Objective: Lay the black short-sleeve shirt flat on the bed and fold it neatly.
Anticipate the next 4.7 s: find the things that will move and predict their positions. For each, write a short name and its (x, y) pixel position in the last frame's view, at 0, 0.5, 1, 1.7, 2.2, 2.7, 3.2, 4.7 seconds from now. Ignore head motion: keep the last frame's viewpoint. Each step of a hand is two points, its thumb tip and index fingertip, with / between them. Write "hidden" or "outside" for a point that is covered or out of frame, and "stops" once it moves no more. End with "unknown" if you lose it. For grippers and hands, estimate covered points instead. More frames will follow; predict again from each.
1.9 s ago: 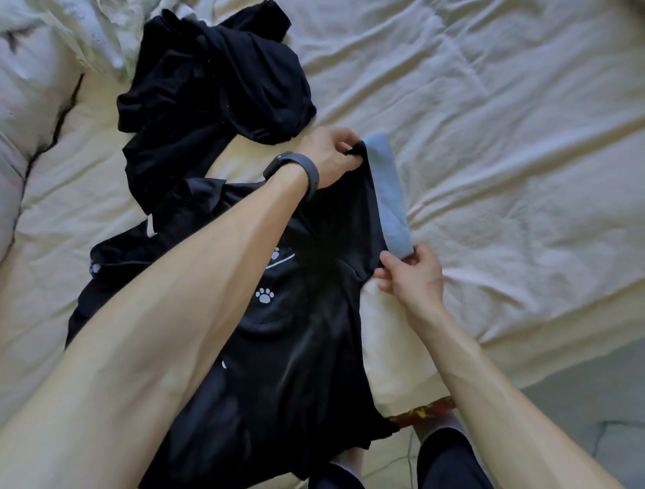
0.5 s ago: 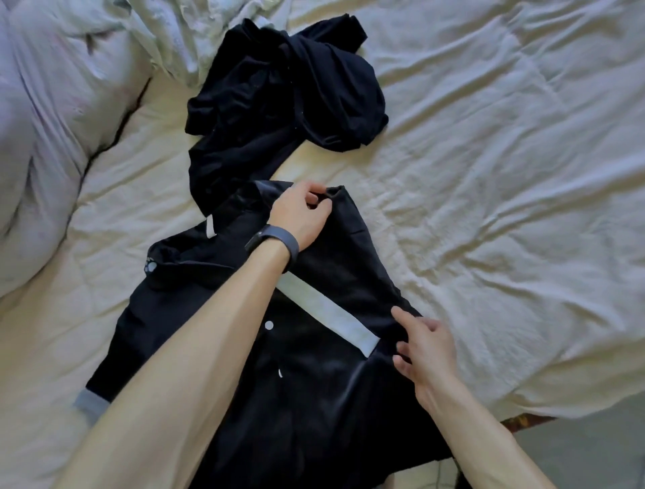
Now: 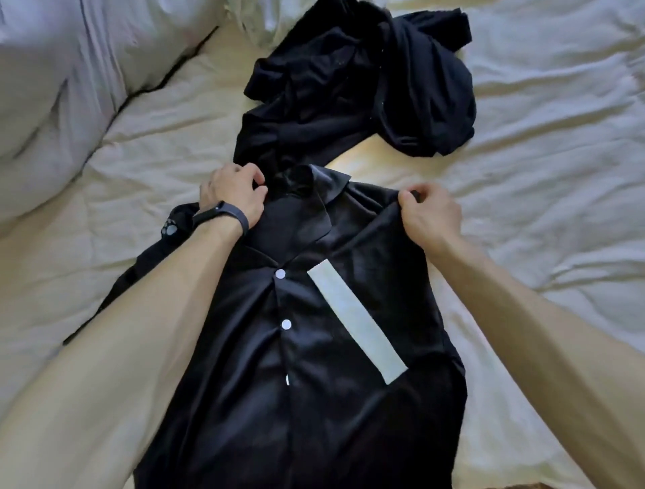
black satin short-sleeve shirt: (297, 343) (298, 346) (280, 366) (172, 423) (136, 425) (207, 414) (219, 400) (275, 360)
left hand: (262, 184)/(259, 181) (278, 235)/(260, 200) (212, 399)/(189, 371) (121, 415)/(112, 422) (62, 404)/(55, 401) (168, 468)/(179, 422) (122, 405)/(135, 392) (161, 250)/(155, 242)
right hand: (405, 188)/(403, 193) (389, 193)/(414, 171) (322, 286)/(328, 243) (60, 365)/(72, 339) (46, 332)/(44, 318) (223, 341)/(201, 327) (138, 289)/(150, 289) (339, 203)/(356, 174)

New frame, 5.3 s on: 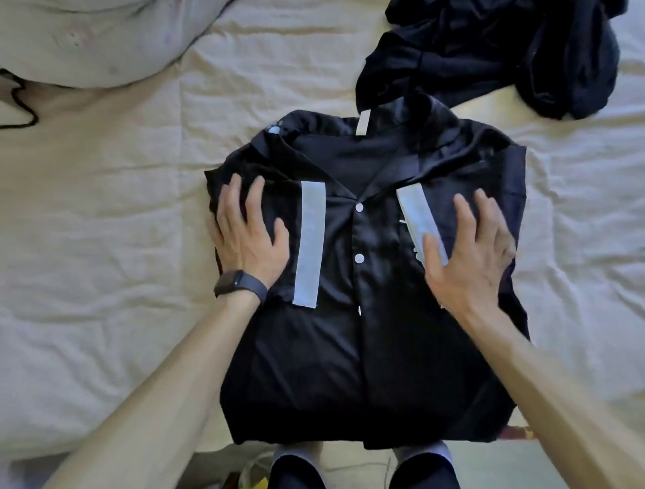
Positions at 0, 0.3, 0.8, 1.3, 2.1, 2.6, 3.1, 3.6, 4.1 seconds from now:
black satin short-sleeve shirt: (368, 287) (365, 291) (361, 309) (368, 335) (366, 345) (376, 387) (373, 309) (365, 229) (370, 228)
left hand: (277, 227)/(257, 185) (277, 390)/(273, 351) (258, 424)/(234, 412) (281, 481)/(273, 481) outside outside (200, 261)/(212, 268) (218, 129)/(229, 123) (227, 131)/(220, 139)
right hand: (432, 237)/(462, 202) (417, 408)/(426, 370) (465, 427)/(475, 415) (489, 468)/(488, 469) outside outside (545, 261)/(546, 264) (510, 135)/(497, 128) (503, 111)/(503, 114)

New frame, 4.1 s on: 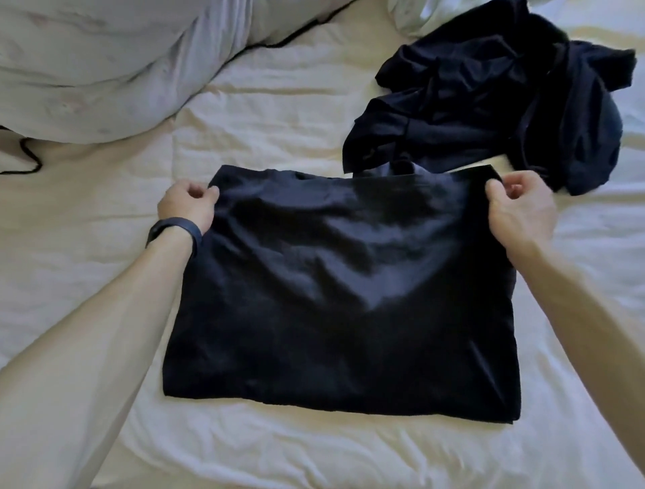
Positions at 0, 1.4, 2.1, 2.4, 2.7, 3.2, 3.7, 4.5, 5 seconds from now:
black satin short-sleeve shirt: (348, 292) (341, 280) (344, 279) (346, 283) (345, 284) (337, 282) (338, 282) (334, 278) (362, 282)
left hand: (212, 187)/(205, 194) (175, 379)/(177, 382) (327, 292)/(324, 256) (259, 227)/(240, 194) (286, 204)/(279, 171) (203, 182)/(204, 194) (187, 183)/(171, 179) (412, 316)/(406, 268) (494, 401)/(501, 348)
right hand: (492, 182)/(494, 184) (529, 416)/(530, 414) (359, 298)/(373, 260) (457, 249)/(494, 223) (390, 212)/(406, 179) (369, 235)/(387, 195) (398, 232)/(423, 204) (458, 274)/(464, 235) (585, 345)/(591, 305)

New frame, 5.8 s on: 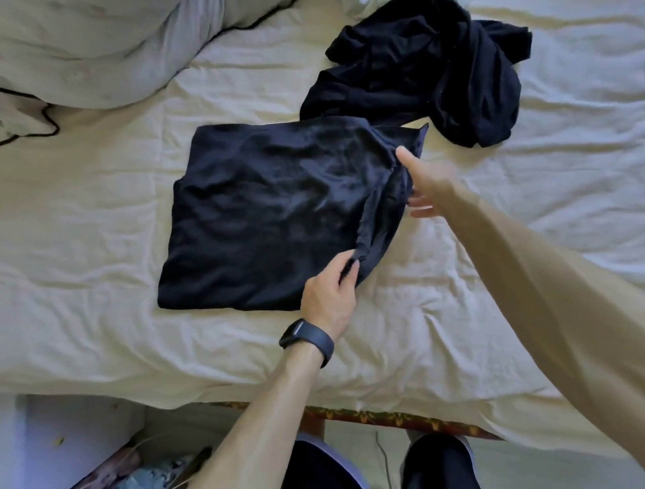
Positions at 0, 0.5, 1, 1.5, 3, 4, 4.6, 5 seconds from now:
black satin short-sleeve shirt: (287, 217) (273, 214) (215, 230) (207, 228) (229, 217) (234, 383) (225, 347) (247, 310)
left hand: (353, 260)/(357, 256) (359, 298)/(375, 278) (178, 290)/(183, 283) (161, 292)/(163, 290) (174, 284)/(170, 292) (163, 456)/(172, 452) (172, 350)/(165, 353) (197, 274)/(199, 276)
right hand: (397, 150)/(402, 177) (411, 177)/(412, 171) (224, 143)/(230, 132) (171, 162)/(192, 155) (272, 287)/(266, 293) (311, 468)/(311, 459) (290, 351)/(291, 360) (310, 271)/(312, 280)

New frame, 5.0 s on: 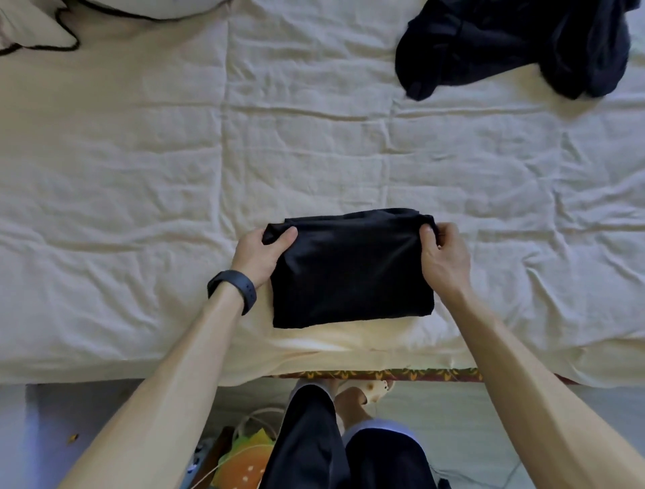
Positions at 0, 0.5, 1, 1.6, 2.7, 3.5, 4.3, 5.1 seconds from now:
black satin short-sleeve shirt: (353, 268) (352, 261) (352, 261) (355, 262) (352, 258) (395, 262) (405, 265) outside
left hand: (295, 228)/(293, 232) (302, 217)/(280, 215) (324, 253)/(318, 217) (294, 221)/(287, 224) (291, 257)/(288, 253) (326, 259)/(313, 247) (349, 258)/(346, 239) outside
right hand: (425, 224)/(424, 233) (421, 217)/(424, 227) (383, 243)/(391, 212) (423, 213)/(421, 223) (408, 245)/(410, 228) (451, 262)/(457, 240) (459, 277)/(471, 255) outside

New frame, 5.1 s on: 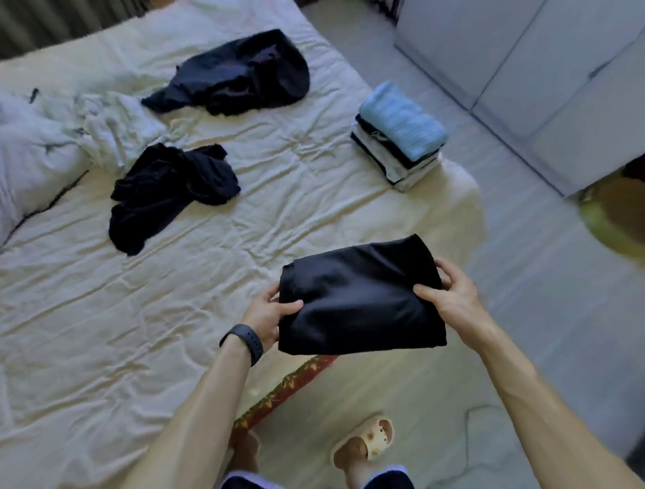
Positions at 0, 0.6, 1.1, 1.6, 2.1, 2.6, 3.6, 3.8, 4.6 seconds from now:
black satin short-sleeve shirt: (361, 299) outside outside outside outside outside (341, 89) (340, 88) (339, 84)
left hand: (303, 307)/(297, 279) outside outside outside outside (439, 11)/(420, 13) (360, 102)/(355, 115) (358, 101)/(355, 119) (340, 114)/(343, 124)
right hand: (416, 291)/(416, 264) outside outside outside outside outside (322, 75)/(312, 79) (321, 74)/(310, 76) (310, 69)/(297, 72)

